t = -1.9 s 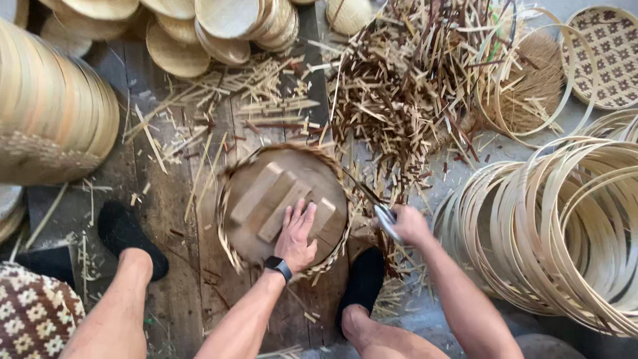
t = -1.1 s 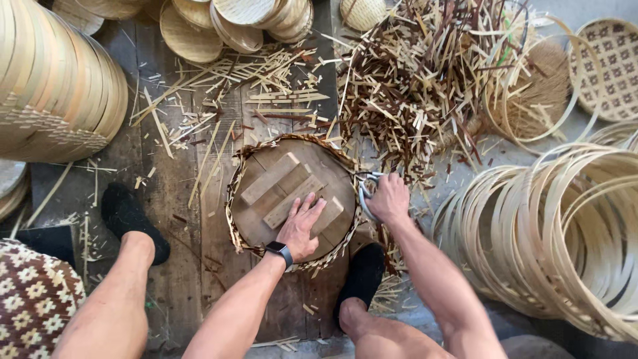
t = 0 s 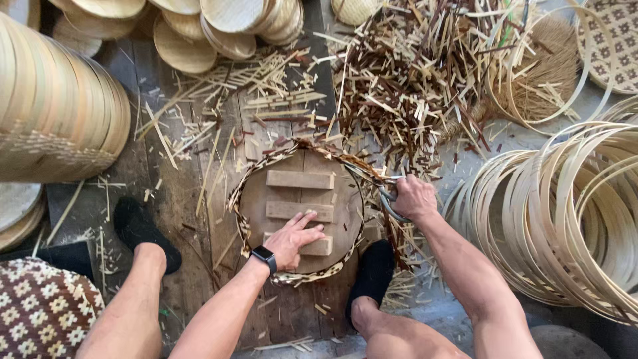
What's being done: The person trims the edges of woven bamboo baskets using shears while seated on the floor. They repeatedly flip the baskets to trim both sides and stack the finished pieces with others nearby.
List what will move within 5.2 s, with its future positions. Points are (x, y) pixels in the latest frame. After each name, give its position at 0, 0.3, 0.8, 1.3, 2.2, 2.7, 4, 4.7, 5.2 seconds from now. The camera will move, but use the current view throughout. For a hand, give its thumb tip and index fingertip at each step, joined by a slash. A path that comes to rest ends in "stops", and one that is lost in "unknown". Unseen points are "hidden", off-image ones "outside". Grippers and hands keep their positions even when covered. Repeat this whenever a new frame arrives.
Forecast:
metal shears: (385, 189) (365, 176) (362, 177) (358, 179) (352, 181) (348, 178) (371, 190) (348, 180) (369, 189)
round wooden disc with three blocks: (300, 210) (300, 208) (299, 207) (298, 214) (291, 220) stops
patterned woven bamboo basket: (300, 212) (300, 210) (298, 209) (296, 216) (289, 221) stops
left hand: (291, 252)/(322, 236) (294, 250)/(322, 233) (306, 231)/(278, 206) (294, 241)/(277, 207) (340, 225)/(300, 185) (338, 240)/(309, 191) (308, 264)/(330, 225) (300, 263)/(328, 239) (312, 184)/(258, 194)
right hand: (386, 193)/(402, 194) (374, 178)/(385, 172) (373, 182)/(385, 176) (370, 189)/(381, 179) (361, 188)/(378, 180) (359, 184)/(373, 173) (370, 193)/(387, 193) (353, 185)/(373, 176) (371, 198)/(389, 182)

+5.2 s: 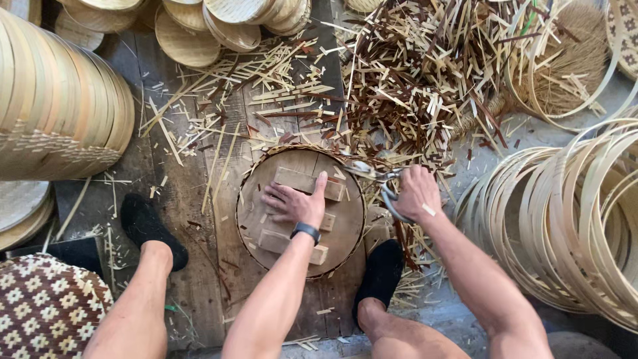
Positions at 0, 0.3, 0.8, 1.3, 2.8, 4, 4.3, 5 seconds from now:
metal shears: (384, 182) (373, 183) (364, 177) (366, 182) (372, 191) (416, 157) (422, 173) (422, 173)
round wooden disc with three blocks: (301, 211) (302, 212) (302, 213) (301, 217) (300, 224) stops
patterned woven bamboo basket: (301, 211) (302, 212) (302, 213) (301, 217) (300, 225) stops
left hand: (325, 176)/(270, 185) (331, 180)/(272, 185) (338, 187)/(278, 183) (344, 207)/(290, 182) (341, 252)/(319, 194) (334, 212)/(329, 196) (329, 157)/(320, 159) (266, 173)/(261, 176)
right hand: (387, 191)/(406, 176) (379, 185)/(393, 172) (381, 182)/(390, 178) (369, 182)/(388, 175) (386, 201)/(397, 190) (416, 166)/(443, 159) (367, 200)/(372, 194) (360, 220)/(367, 218)

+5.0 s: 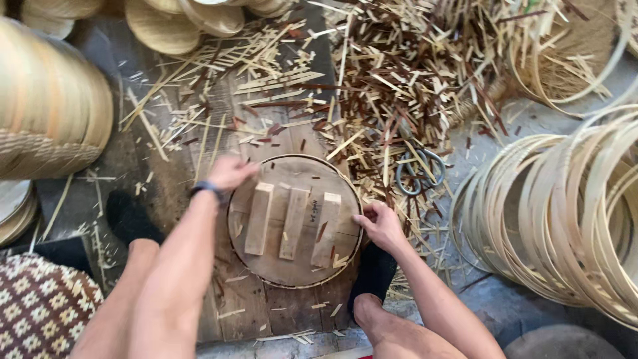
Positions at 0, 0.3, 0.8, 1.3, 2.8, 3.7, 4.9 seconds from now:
round wooden disc with three blocks: (295, 220) (294, 220) (298, 219) (300, 191) (367, 232) hidden hidden
patterned woven bamboo basket: (295, 220) (294, 220) (298, 220) (300, 191) (217, 160) (292, 196) (291, 181)
left hand: (255, 169)/(251, 172) (245, 183)/(239, 181) (240, 237)/(243, 242) (279, 248)/(280, 246) (121, 170)/(129, 163) (218, 176)/(211, 168) (334, 231)/(321, 206)
right hand: (354, 216)/(361, 213) (355, 218)/(361, 214) (353, 225)/(361, 224) (361, 212)/(362, 211) (414, 223)/(387, 217) (360, 208)/(362, 203) (347, 225)/(347, 228)

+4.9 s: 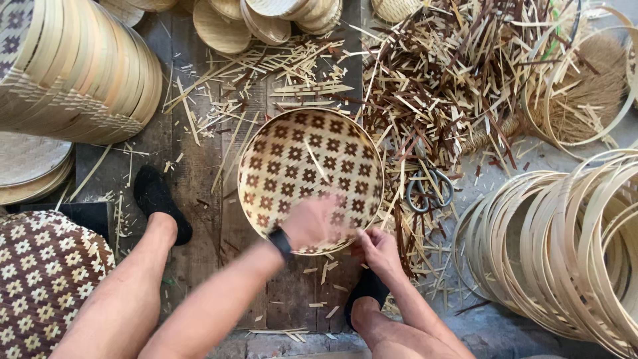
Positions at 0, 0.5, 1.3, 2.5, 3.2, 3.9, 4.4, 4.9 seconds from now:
patterned woven bamboo basket: (311, 182) (308, 182) (311, 185) outside outside stops
brown patterned woven mat: (38, 284) (38, 284) (38, 284) (38, 284) (38, 284) outside outside (37, 296)
left hand: (348, 230)/(338, 207) (239, 182)/(232, 173) (302, 247)/(303, 232) outside (78, 208)/(21, 177) (124, 328)/(76, 321) (60, 336)/(57, 334) (124, 326)/(122, 296)
right hand: (358, 230)/(357, 235) (378, 165)/(393, 143) (410, 187)/(408, 177) (378, 239)/(378, 234) (377, 231)/(377, 227) (374, 219)/(372, 213) (374, 216)/(371, 212) (391, 210)/(385, 210)

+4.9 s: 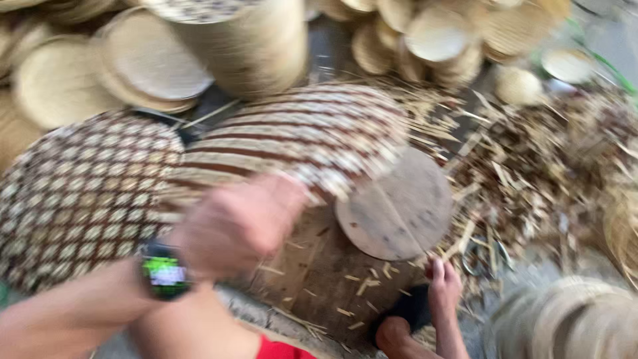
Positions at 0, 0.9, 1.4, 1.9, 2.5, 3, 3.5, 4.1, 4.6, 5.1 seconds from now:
brown patterned woven mat: (284, 152) (385, 203) (368, 190) (379, 191) (403, 221) stops
thin bamboo hoop: hidden hidden outside outside outside (472, 222) (458, 283) (482, 318) (461, 262) (461, 283)
left hand: (280, 213)/(290, 191) (330, 182)/(328, 176) (325, 174)/(315, 170) (327, 157)/(300, 141) (377, 156)/(371, 144) (399, 148)/(409, 167) (400, 181)/(396, 206) (445, 203)/(435, 226) (403, 178)/(411, 200) (437, 193)/(430, 217)
right hand: (439, 262)/(430, 262) (437, 241)/(436, 240) outside outside outside (583, 286)/outside (504, 208)/(516, 237) (459, 223)/(498, 240) (549, 216)/(565, 247) (518, 221)/(531, 241)

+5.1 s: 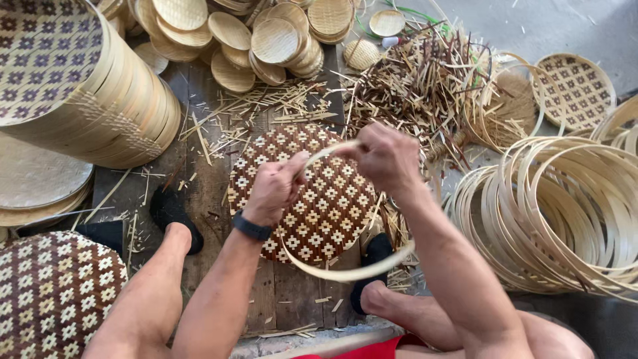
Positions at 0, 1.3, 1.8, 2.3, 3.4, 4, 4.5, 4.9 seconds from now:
thin bamboo hoop: (347, 211) (313, 135) (290, 117) (293, 170) (310, 214) (301, 170) (293, 178) (298, 189)
left hand: (294, 156)/(300, 176) (221, 150)/(236, 149) (279, 192)/(291, 193) (204, 170)/(224, 176) (233, 175)/(237, 194) (221, 190)/(233, 198) (227, 191)/(229, 191) (243, 203)/(238, 200)
right hand: (349, 143)/(372, 153) (373, 160)/(368, 174) (327, 181)/(320, 183) (377, 145)/(361, 151) (375, 154)/(371, 169) (382, 147)/(367, 157) (353, 171)/(354, 162) (351, 184)/(357, 177)

